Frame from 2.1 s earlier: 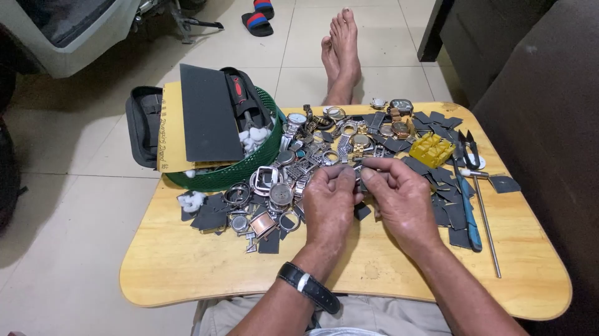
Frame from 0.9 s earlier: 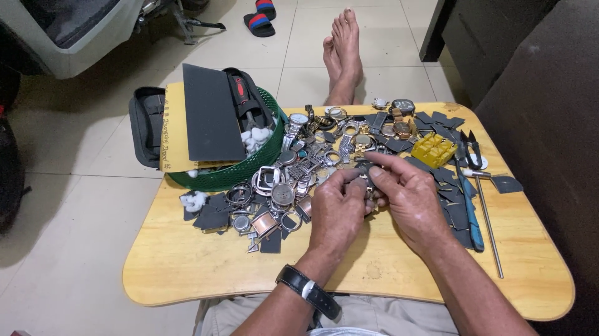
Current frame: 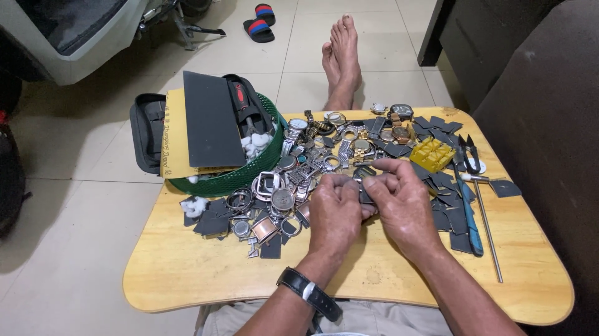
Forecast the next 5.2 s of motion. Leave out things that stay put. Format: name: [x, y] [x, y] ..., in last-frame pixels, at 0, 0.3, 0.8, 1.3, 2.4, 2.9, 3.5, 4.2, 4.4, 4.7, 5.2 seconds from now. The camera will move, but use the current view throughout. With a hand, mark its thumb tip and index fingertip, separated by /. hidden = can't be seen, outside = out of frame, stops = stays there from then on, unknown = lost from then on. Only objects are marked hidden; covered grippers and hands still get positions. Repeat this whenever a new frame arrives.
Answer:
small silver watch clasp: [358, 182] [359, 180] [364, 185] [369, 190] [360, 181] [360, 181] [359, 180] [361, 180] hidden hidden hidden
small dark sandpaper piece: [366, 194] [366, 194] [366, 188] [374, 187] [370, 188] [363, 186] [365, 193] [365, 195] [373, 187] [370, 191] [365, 179]
left hand: [351, 187]/[354, 182] [353, 184]/[355, 179] [354, 188]/[361, 184] [359, 191]/[365, 186] [358, 187]/[360, 181] [352, 185]/[354, 184] [352, 187]/[352, 178] [355, 187]/[363, 185] [362, 186]/[368, 192] [361, 188]/[365, 185] [362, 193]/[362, 177]

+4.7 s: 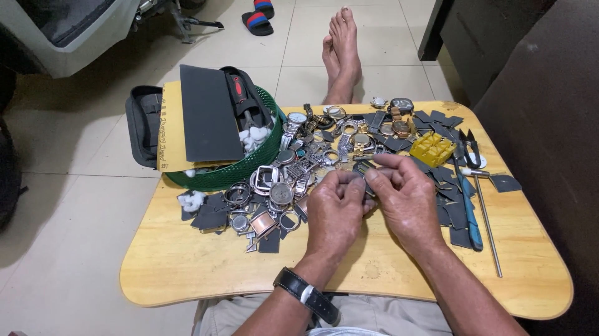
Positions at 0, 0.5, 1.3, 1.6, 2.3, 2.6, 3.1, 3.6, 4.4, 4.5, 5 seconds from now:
small silver watch clasp: hidden hidden [361, 183] [357, 180] [360, 181] [359, 181] [347, 175] hidden hidden hidden hidden
small dark sandpaper piece: [370, 187] [364, 174] [366, 172] [367, 175] [376, 171] [375, 171] [381, 172] [365, 186] [366, 198] [366, 198] hidden
dark sandpaper square: hidden hidden hidden hidden hidden hidden hidden hidden hidden [419, 181] [367, 195]
left hand: [360, 183]/[364, 180] [361, 188]/[362, 172] [360, 192]/[360, 175] [360, 190]/[358, 175] [358, 191]/[356, 176] [357, 192]/[355, 177] [340, 185]/[345, 165] [272, 181]/[278, 170] [319, 198]/[309, 195] [321, 204]/[309, 194] [355, 205]/[344, 184]
right hand: [369, 172]/[377, 158] [367, 171]/[369, 162] [369, 173]/[373, 159] [371, 178]/[377, 159] [375, 173]/[381, 161] [372, 175]/[379, 163] [376, 174]/[384, 164] [367, 185]/[368, 174] [423, 188]/[419, 183] [425, 177]/[423, 174] [376, 198]/[372, 182]

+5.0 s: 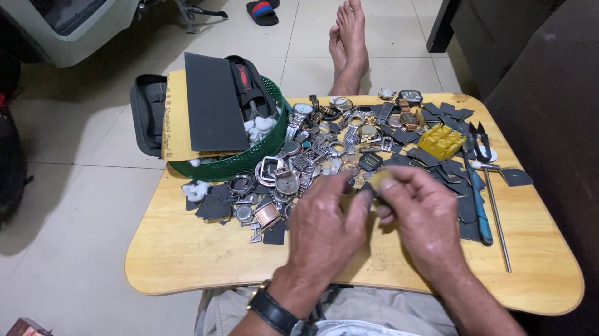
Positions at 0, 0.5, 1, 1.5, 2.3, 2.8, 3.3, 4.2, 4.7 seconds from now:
round silver watch case: [287, 184] [287, 184] [287, 184] [287, 184] [287, 184] [287, 184] [287, 184] [303, 185] [305, 182]
left hand: [362, 196]/[351, 174] [305, 185]/[302, 183] [274, 212]/[272, 203] [294, 216]/[295, 217] [282, 193]/[283, 199] [283, 192]/[286, 199] [298, 192]/[294, 200] [281, 193]/[282, 178] [330, 213]/[333, 198]
right hand: [384, 189]/[380, 173] [381, 184]/[377, 181] [371, 186]/[370, 185] [369, 188]/[370, 185] [370, 188]/[370, 186] [369, 187]/[370, 186] [370, 185]/[368, 184] [370, 184]/[368, 180] [369, 187]/[367, 186]

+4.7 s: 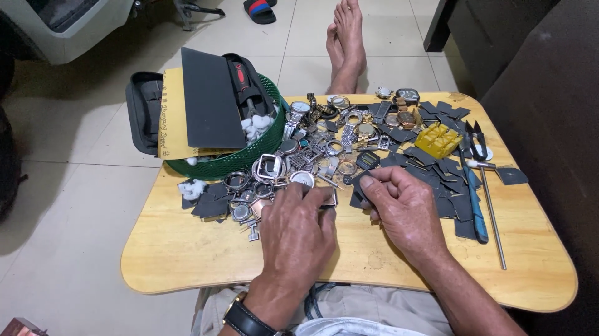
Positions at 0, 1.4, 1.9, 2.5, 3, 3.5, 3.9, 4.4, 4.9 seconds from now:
dark sandpaper square: [362, 182] [350, 180] [365, 179] [370, 176] [373, 175] [370, 176] [372, 173] stops
slim silver watch part: hidden [297, 162] [325, 171] [358, 182] [361, 184] [362, 186] [363, 183] [366, 184] [367, 187]
left hand: [327, 212]/[329, 196] [302, 169]/[301, 166] [358, 191]/[364, 183] [355, 190]/[361, 185] [361, 193]/[364, 193] [363, 195]/[366, 197] stops
right hand: [366, 185]/[363, 184] [345, 181]/[346, 171] [371, 176]/[375, 168] [379, 170]/[379, 162] [377, 172]/[378, 167] [378, 173]/[379, 166] [380, 172]/[381, 166] [383, 172]/[385, 166] [386, 171]/[386, 166]

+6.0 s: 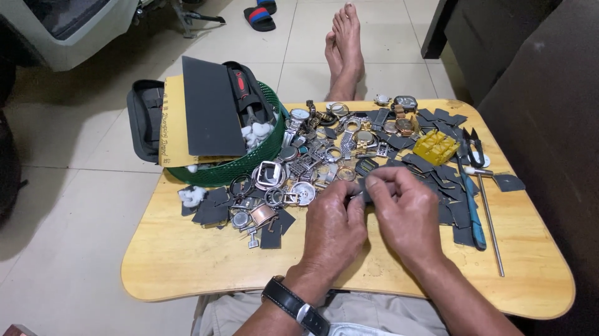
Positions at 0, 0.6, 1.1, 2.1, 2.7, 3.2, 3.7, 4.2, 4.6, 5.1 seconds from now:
dark sandpaper square: [367, 189] [370, 187] [393, 169] [372, 186] [372, 189] [383, 184] [394, 179] [405, 174] [372, 186] [369, 185]
left hand: [358, 203]/[361, 203] [355, 198]/[359, 193] [357, 196]/[358, 191] [361, 201]/[363, 202] [356, 196]/[361, 192] [363, 199]/[364, 202] stops
right hand: [371, 185]/[370, 179] [377, 183]/[376, 177] [404, 163]/[406, 159] [376, 183]/[374, 179] [383, 179]/[384, 172] [478, 179]/[480, 182] [487, 174]/[487, 166] [408, 174]/[410, 166] [374, 181]/[375, 177] [373, 181]/[373, 175]

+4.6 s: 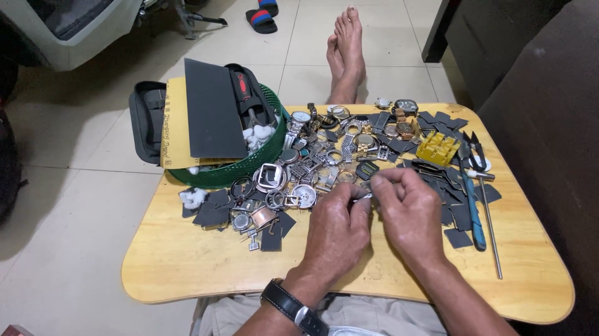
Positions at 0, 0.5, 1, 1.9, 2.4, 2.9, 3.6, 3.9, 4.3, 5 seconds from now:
dark sandpaper square: [373, 189] [370, 187] [370, 184] [369, 185] [366, 176] [365, 175] [371, 180] [364, 188] [366, 187] [374, 187]
slim silver watch part: [364, 197] [361, 195] [362, 195] [359, 192] [362, 190] [363, 192] [361, 185] [362, 189] [362, 193] [371, 195]
left hand: [367, 203]/[367, 208] [362, 203]/[364, 205] [357, 204]/[365, 198] [356, 200]/[363, 195] [362, 198]/[366, 202] [364, 201]/[366, 202] [361, 195]/[369, 187] [359, 199]/[369, 197] [362, 202]/[369, 207] [368, 207]/[376, 209]
right hand: [374, 184]/[375, 179] [373, 183]/[374, 178] [376, 177]/[373, 174] [375, 175]/[373, 172] [371, 171]/[370, 200] [371, 171]/[369, 190] [375, 166]/[369, 188] [364, 179]/[362, 179] [368, 183]/[363, 180] [375, 176]/[375, 171]

